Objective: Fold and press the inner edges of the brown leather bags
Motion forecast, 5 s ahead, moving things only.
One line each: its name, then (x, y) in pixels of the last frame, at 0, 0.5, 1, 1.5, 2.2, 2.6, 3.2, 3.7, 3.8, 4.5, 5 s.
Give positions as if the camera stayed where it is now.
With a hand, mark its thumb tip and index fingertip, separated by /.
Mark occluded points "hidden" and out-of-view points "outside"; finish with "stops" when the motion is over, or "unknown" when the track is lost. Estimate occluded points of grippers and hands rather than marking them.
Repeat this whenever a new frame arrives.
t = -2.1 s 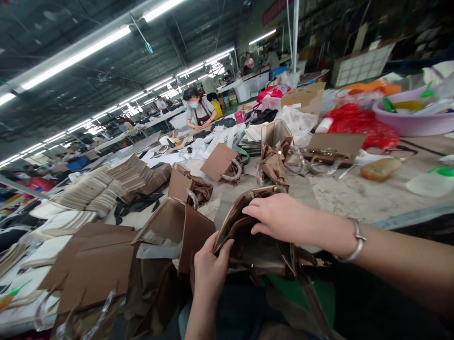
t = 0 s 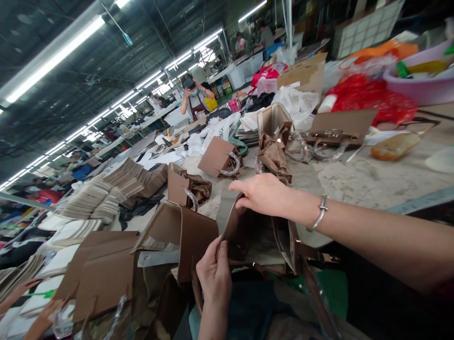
brown leather handbag: (261, 238) (261, 235) (259, 237) (261, 235) (258, 230) (262, 231) (260, 231) (260, 225) (259, 225) (268, 235) (283, 240)
left hand: (225, 243)/(225, 236) (234, 231)/(224, 212) (228, 211)/(229, 220) (228, 210)/(226, 221) (245, 210)/(237, 199) (242, 195)/(241, 204) (249, 193)/(246, 194) (250, 191)/(247, 191) (252, 190)/(247, 193) (228, 222)/(219, 234) (268, 210)/(262, 205)
right hand: (239, 202)/(236, 193) (238, 200)/(242, 199) (240, 201)/(243, 196) (247, 199)/(247, 192) (248, 189)/(251, 189) (256, 189)/(256, 187) (256, 183)/(257, 184) (284, 270)/(294, 206) (284, 273)/(289, 215) (325, 228)/(297, 181) (304, 213)/(289, 191)

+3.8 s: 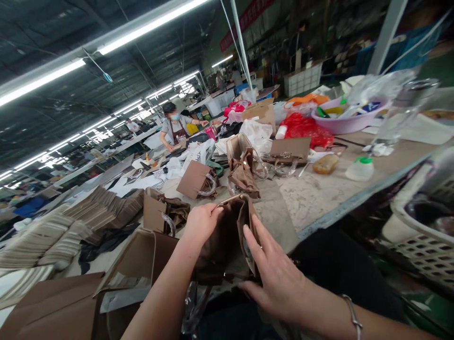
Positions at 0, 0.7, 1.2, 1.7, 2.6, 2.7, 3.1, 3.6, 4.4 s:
brown leather handbag: (227, 241) (237, 249) (247, 251) (245, 251) (244, 258) (243, 257) (242, 259) (233, 255) (235, 257)
left hand: (221, 208)/(219, 212) (200, 242)/(193, 256) (235, 225)/(230, 221) (230, 216)/(228, 219) (228, 214)/(224, 218) (227, 214)/(224, 217) (226, 214)/(223, 218) (213, 225)/(215, 224) (212, 219)/(213, 222)
right hand: (249, 282)/(246, 227) (276, 235)/(251, 198) (260, 224)/(249, 207) (255, 215)/(248, 211) (245, 222)/(243, 210) (246, 220)/(243, 210) (232, 220)/(235, 215) (235, 216)/(246, 222) (225, 222)/(235, 221)

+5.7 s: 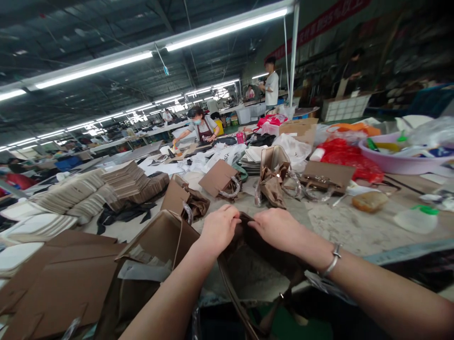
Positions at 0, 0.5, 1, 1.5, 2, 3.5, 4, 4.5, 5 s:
brown leather handbag: (261, 266) (261, 268) (263, 269) (259, 271) (258, 273) (259, 273) (260, 270) (264, 271) (260, 277)
left hand: (238, 220)/(238, 222) (240, 218)/(237, 222) (241, 218)/(238, 220) (243, 219)/(243, 214) (239, 227)/(243, 217) (239, 219)/(235, 221) (234, 235)/(234, 215) (239, 229)/(237, 220) (241, 226)/(240, 226)
right hand: (250, 224)/(259, 228) (249, 225)/(260, 228) (248, 226)/(256, 227) (249, 217)/(252, 219) (251, 219)/(256, 222) (249, 217)/(252, 218) (250, 213)/(254, 217) (257, 216)/(262, 221) (256, 217)/(260, 221)

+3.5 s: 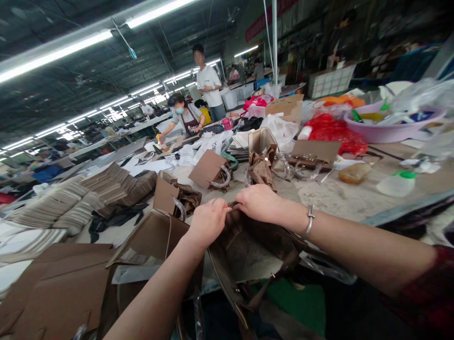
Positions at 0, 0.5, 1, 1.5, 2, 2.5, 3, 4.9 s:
brown leather handbag: (252, 257) (252, 254) (256, 254) (252, 260) (246, 262) (240, 260) (246, 257) (240, 259)
left hand: (228, 208)/(224, 210) (225, 224)/(223, 204) (229, 218)/(226, 209) (230, 215)/(230, 214) (226, 212)/(226, 215) (227, 217)/(224, 223) (230, 212)/(230, 216) (220, 216)/(222, 212)
right hand: (237, 204)/(242, 205) (239, 201)/(243, 203) (246, 203)/(252, 206) (245, 204)/(250, 207) (236, 209)/(241, 207) (237, 206)/(241, 209) (237, 204)/(239, 206) (226, 210)/(229, 211)

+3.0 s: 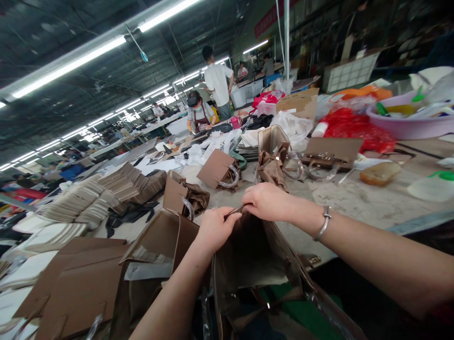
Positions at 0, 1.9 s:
left hand: (239, 214)/(238, 218) (228, 218)/(230, 214)
right hand: (246, 206)/(248, 208) (234, 212)/(237, 212)

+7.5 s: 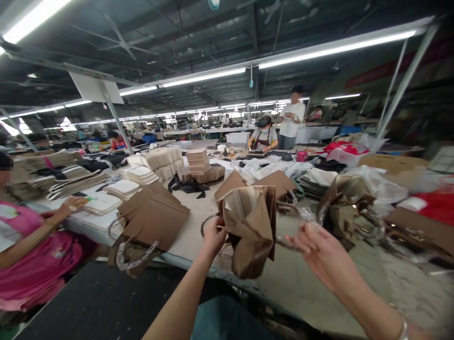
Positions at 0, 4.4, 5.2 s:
brown leather handbag with loose lining: (247, 227) (278, 255) (273, 247)
left hand: (229, 229)/(228, 223) (251, 234)/(247, 225) (247, 235)/(243, 227)
right hand: (308, 226)/(305, 230) (277, 224)/(269, 219) (263, 234)/(262, 235)

